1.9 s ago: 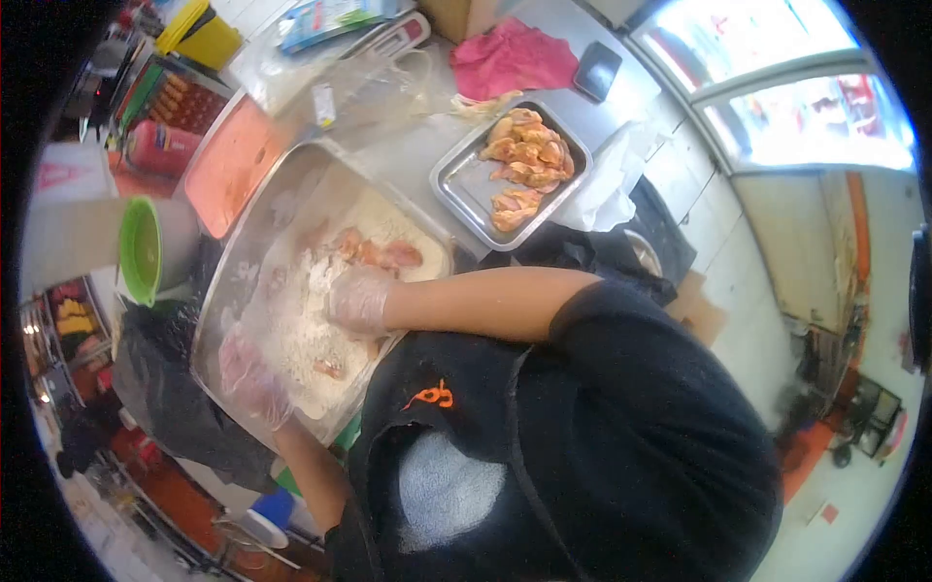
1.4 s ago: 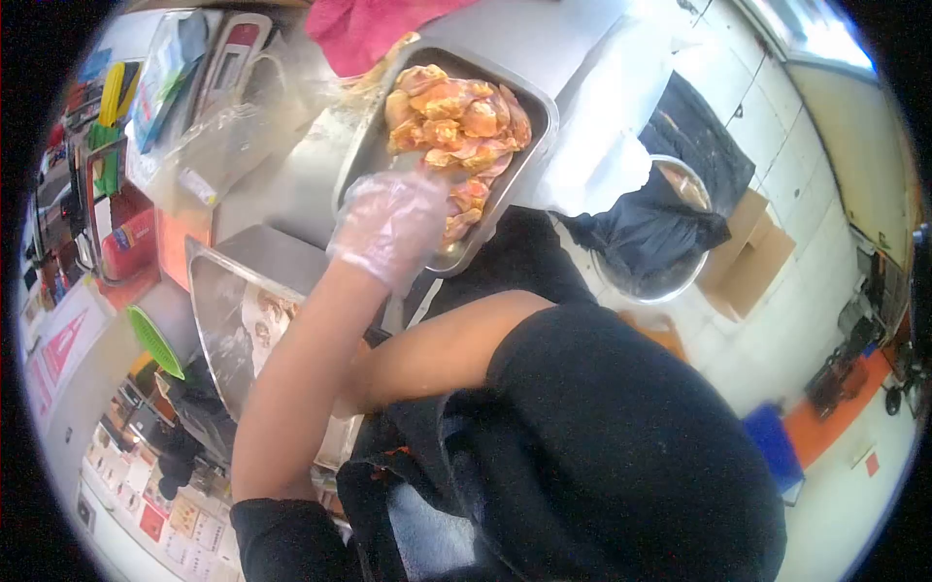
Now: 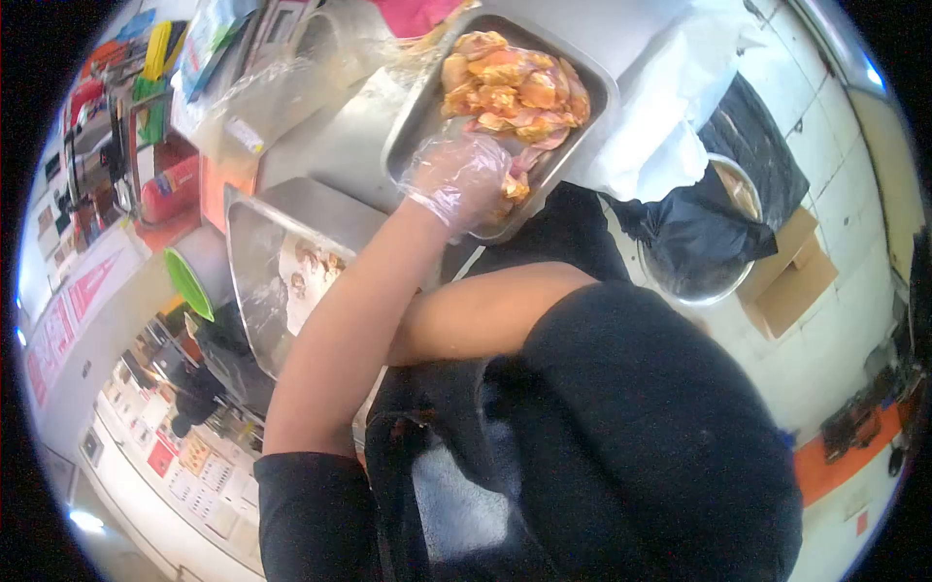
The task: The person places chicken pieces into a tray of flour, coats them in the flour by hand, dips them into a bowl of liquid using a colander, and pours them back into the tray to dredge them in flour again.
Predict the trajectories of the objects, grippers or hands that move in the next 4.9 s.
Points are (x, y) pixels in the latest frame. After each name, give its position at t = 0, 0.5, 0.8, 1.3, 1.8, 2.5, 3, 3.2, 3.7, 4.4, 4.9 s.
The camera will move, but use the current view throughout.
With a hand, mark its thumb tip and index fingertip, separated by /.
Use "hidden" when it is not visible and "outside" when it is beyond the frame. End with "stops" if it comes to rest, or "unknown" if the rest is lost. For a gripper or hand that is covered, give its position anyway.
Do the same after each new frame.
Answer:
chicken pieces: (315, 265) (315, 265) (342, 320) (354, 322) (295, 366) (355, 314) (295, 341) (268, 360) (328, 319) (326, 347) (281, 372)
handful of raw chicken pieces: (502, 178) (304, 268) (328, 230) (328, 230) hidden hidden hidden hidden hidden hidden hidden
left hand: (494, 177)/(481, 174) (277, 337)/(269, 301) (306, 363)/(307, 350) (365, 321)/(350, 295) (277, 353)/(278, 333) (324, 339)/(329, 332) (314, 345)/(299, 321) (287, 361)/(269, 344) (310, 310)/(301, 299) (350, 337)/(338, 312) (289, 352)/(271, 333)
right hand: (329, 358)/(327, 346) (344, 339)/(354, 330) (314, 270)/(324, 254) (318, 312)/(319, 286) (254, 338)/(265, 318) (356, 222)/(363, 208) (305, 343)/(303, 320) (300, 372)/(296, 352) (308, 277)/(311, 269) (307, 357)/(311, 330) (272, 364)/(261, 348)

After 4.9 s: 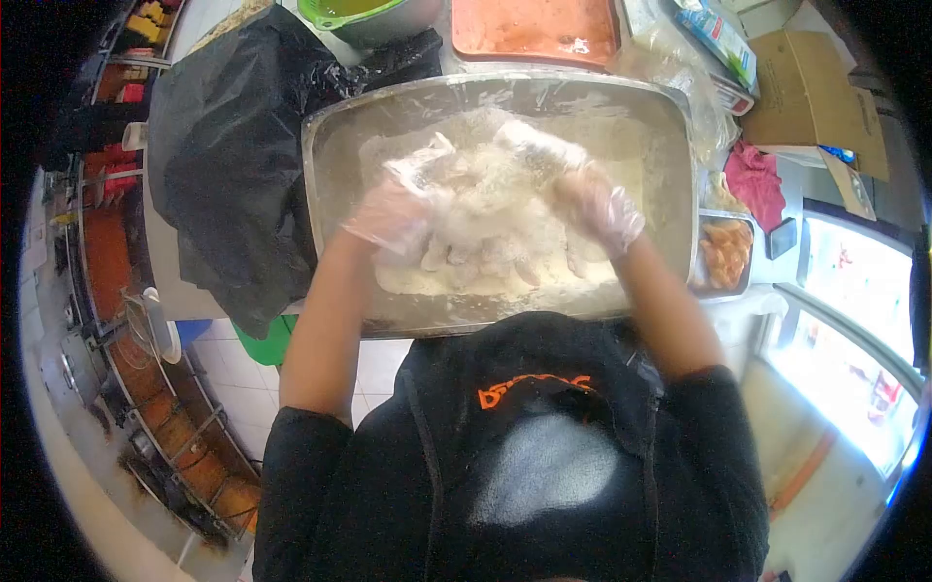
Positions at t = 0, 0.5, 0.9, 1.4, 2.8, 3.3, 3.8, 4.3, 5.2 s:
chicken pieces: (485, 211) (464, 221) (492, 250) (483, 190) (494, 194) (468, 227) (495, 262) (487, 194) (484, 246)
left hand: (446, 193)/(447, 147) (435, 182)/(436, 174) (440, 256)/(466, 224) (456, 190)/(458, 172) (470, 190)/(482, 168) (452, 184)/(449, 164) (454, 256)/(459, 240) (447, 216)/(453, 188) (414, 219)/(414, 220)
right hand: (538, 200)/(510, 161) (485, 180)/(489, 188) (535, 221)/(524, 235) (520, 223)/(512, 181) (507, 226)/(498, 180) (488, 181)/(481, 161) (532, 235)/(515, 230) (534, 209)/(526, 155) (567, 185)/(554, 192)

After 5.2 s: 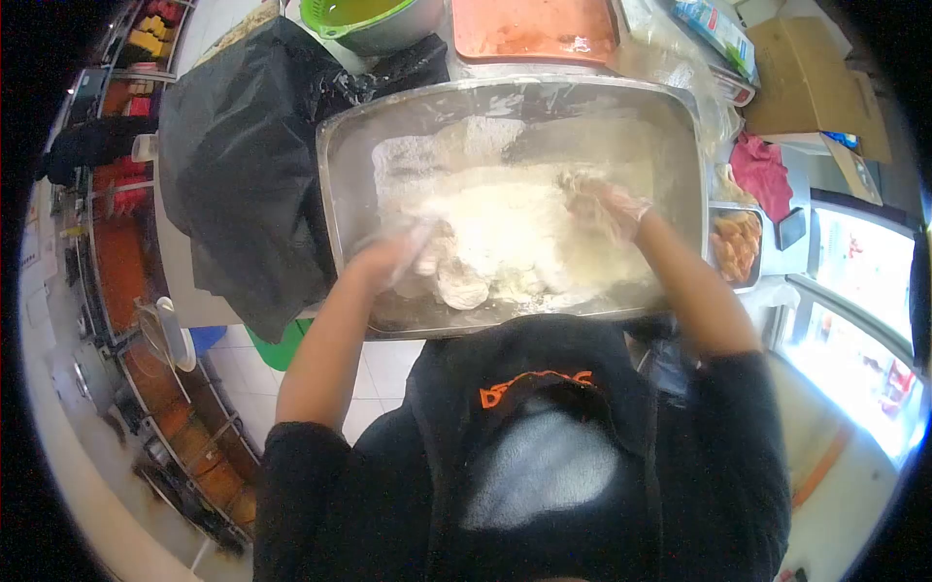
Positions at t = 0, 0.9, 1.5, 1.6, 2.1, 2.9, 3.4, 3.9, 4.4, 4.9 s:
chicken pieces: (495, 244) (514, 254) (506, 220) (484, 217) (470, 244) (576, 213) (549, 243) (547, 242) (509, 177) (480, 211)
left hand: (426, 220)/(426, 221) (474, 240)/(471, 241) (443, 174)/(439, 154) (423, 157)/(416, 143) (436, 187)/(427, 194) (515, 223)/(514, 191) (448, 175)/(446, 151) (481, 260)/(483, 254) (484, 202)/(488, 187) (419, 201)/(425, 183)
right hand: (575, 182)/(562, 189) (581, 219)/(569, 227) (582, 172)/(556, 135) (569, 140)/(556, 121) (526, 172)/(516, 173) (547, 228)/(531, 189) (516, 180)/(504, 159) (580, 215)/(560, 202) (525, 201)/(508, 157) (554, 164)/(550, 148)

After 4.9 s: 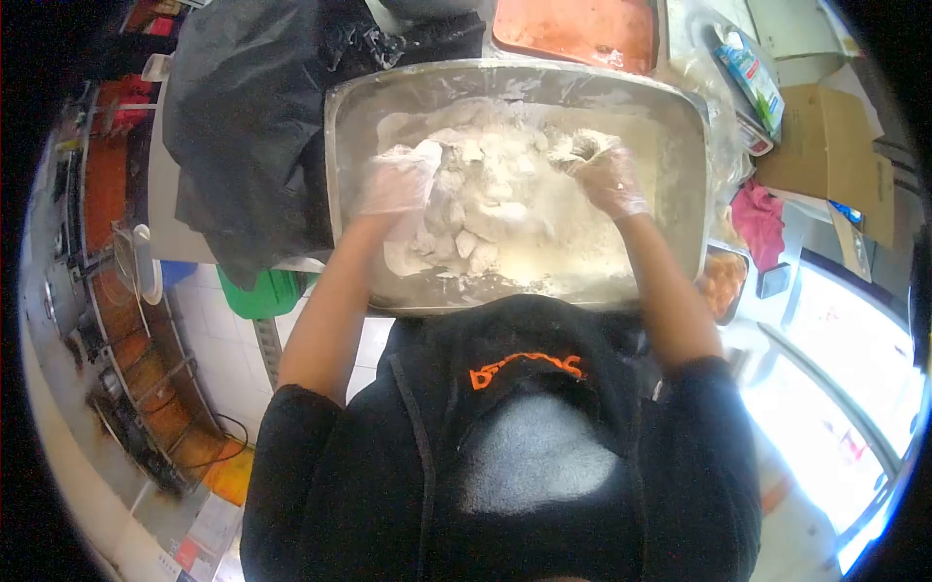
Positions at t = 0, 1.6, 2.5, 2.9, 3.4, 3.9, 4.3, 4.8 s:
chicken pieces: (488, 196) (477, 213) stops
handful of floured chicken pieces: hidden hidden hidden (542, 211) (585, 174) (479, 168) (519, 167) (528, 135)
handful of floured chicken pieces: hidden hidden hidden hidden (428, 172) (412, 159) (421, 134) (452, 133)
left hand: (421, 173)/(431, 157) (418, 136)/(416, 118) (414, 174)/(417, 139) (444, 194)/(442, 154) (432, 176)/(420, 167) (427, 159)/(423, 149) (427, 147)/(427, 128) (458, 142)/(449, 136)
right hand: (564, 166)/(563, 150) (451, 230)/(441, 197) (537, 187)/(550, 178) (534, 230)/(531, 189) (571, 181)/(573, 171) (469, 194)/(466, 182) (510, 179)/(517, 178) (514, 154)/(518, 123)

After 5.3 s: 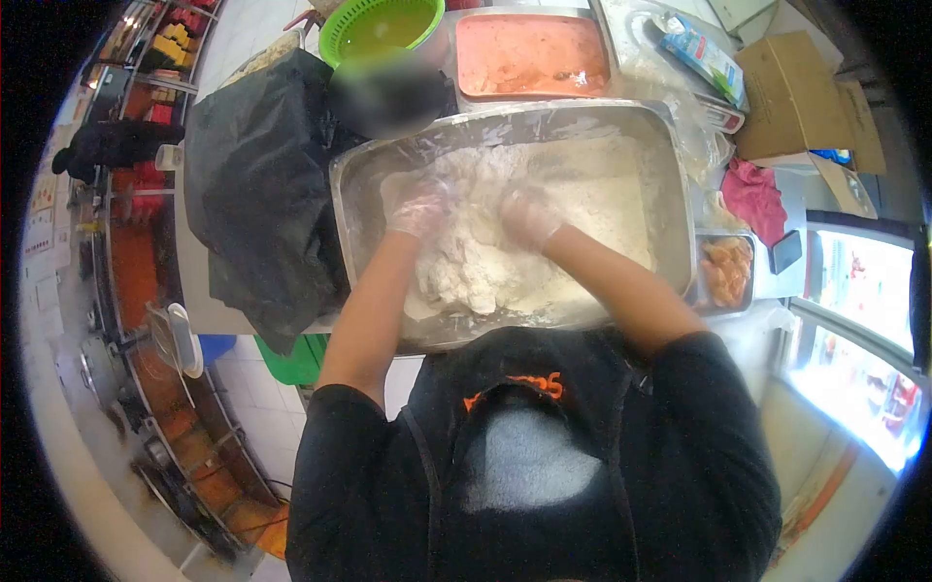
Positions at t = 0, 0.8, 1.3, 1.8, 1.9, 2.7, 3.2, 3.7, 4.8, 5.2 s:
handful of floured chicken pieces: (507, 201) (565, 178) (551, 180) (501, 96) (448, 30) (361, 38) hidden hidden hidden hidden
handful of floured chicken pieces: (440, 189) (425, 200) (422, 199) (381, 191) (345, 145) (339, 94) (438, 271) (437, 254) (428, 254) (439, 270)
floured chicken piece: hidden hidden hidden hidden hidden hidden hidden (556, 239) (579, 202) (399, 25)
left hand: (444, 192)/(443, 192) (436, 197)/(426, 192) (435, 199)/(422, 193) (399, 189)/(392, 189) (362, 138)/(356, 139) (355, 94)/(356, 89) (463, 287)/(451, 234) (448, 283)/(444, 256) (442, 278)/(440, 254) (447, 283)/(448, 268)
right hand: (507, 222)/(505, 203) (579, 175)/(586, 168) (573, 168)/(578, 172) (538, 69)/(530, 66) (470, 12)/(467, 18) (430, 37)/(427, 31) (540, 211)/(538, 204) (553, 252)/(560, 248) (597, 203)/(602, 198) (403, 24)/(416, 29)

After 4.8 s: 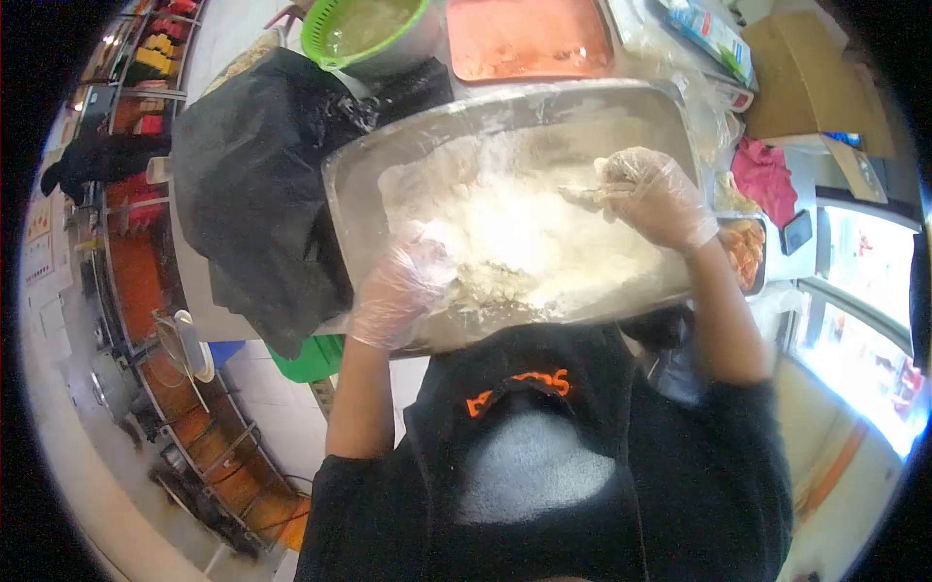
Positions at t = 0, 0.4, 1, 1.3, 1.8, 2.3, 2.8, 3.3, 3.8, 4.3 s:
handful of floured chicken pieces: (433, 255) (445, 269) (328, 31) (366, 6) hidden hidden hidden hidden hidden hidden
floured chicken piece: (590, 194) (383, 13) hidden hidden hidden hidden hidden hidden hidden hidden
left hand: (448, 279)/(445, 253) (454, 282)/(454, 266) (349, 63)/(353, 44) (383, 12)/(375, 0) (491, 289)/(461, 235) (468, 271)/(482, 243) (433, 251)/(432, 236) (424, 241)/(421, 230) (458, 238)/(442, 221) (428, 238)/(423, 239)
right hand: (609, 195)/(614, 189) (387, 12)/(402, 16) (604, 145)/(599, 136) (643, 207)/(639, 196) (509, 272)/(492, 248) (545, 237)/(547, 219) (553, 220)/(548, 208) (538, 229)/(542, 225) (543, 209)/(525, 174) (544, 192)/(543, 176)

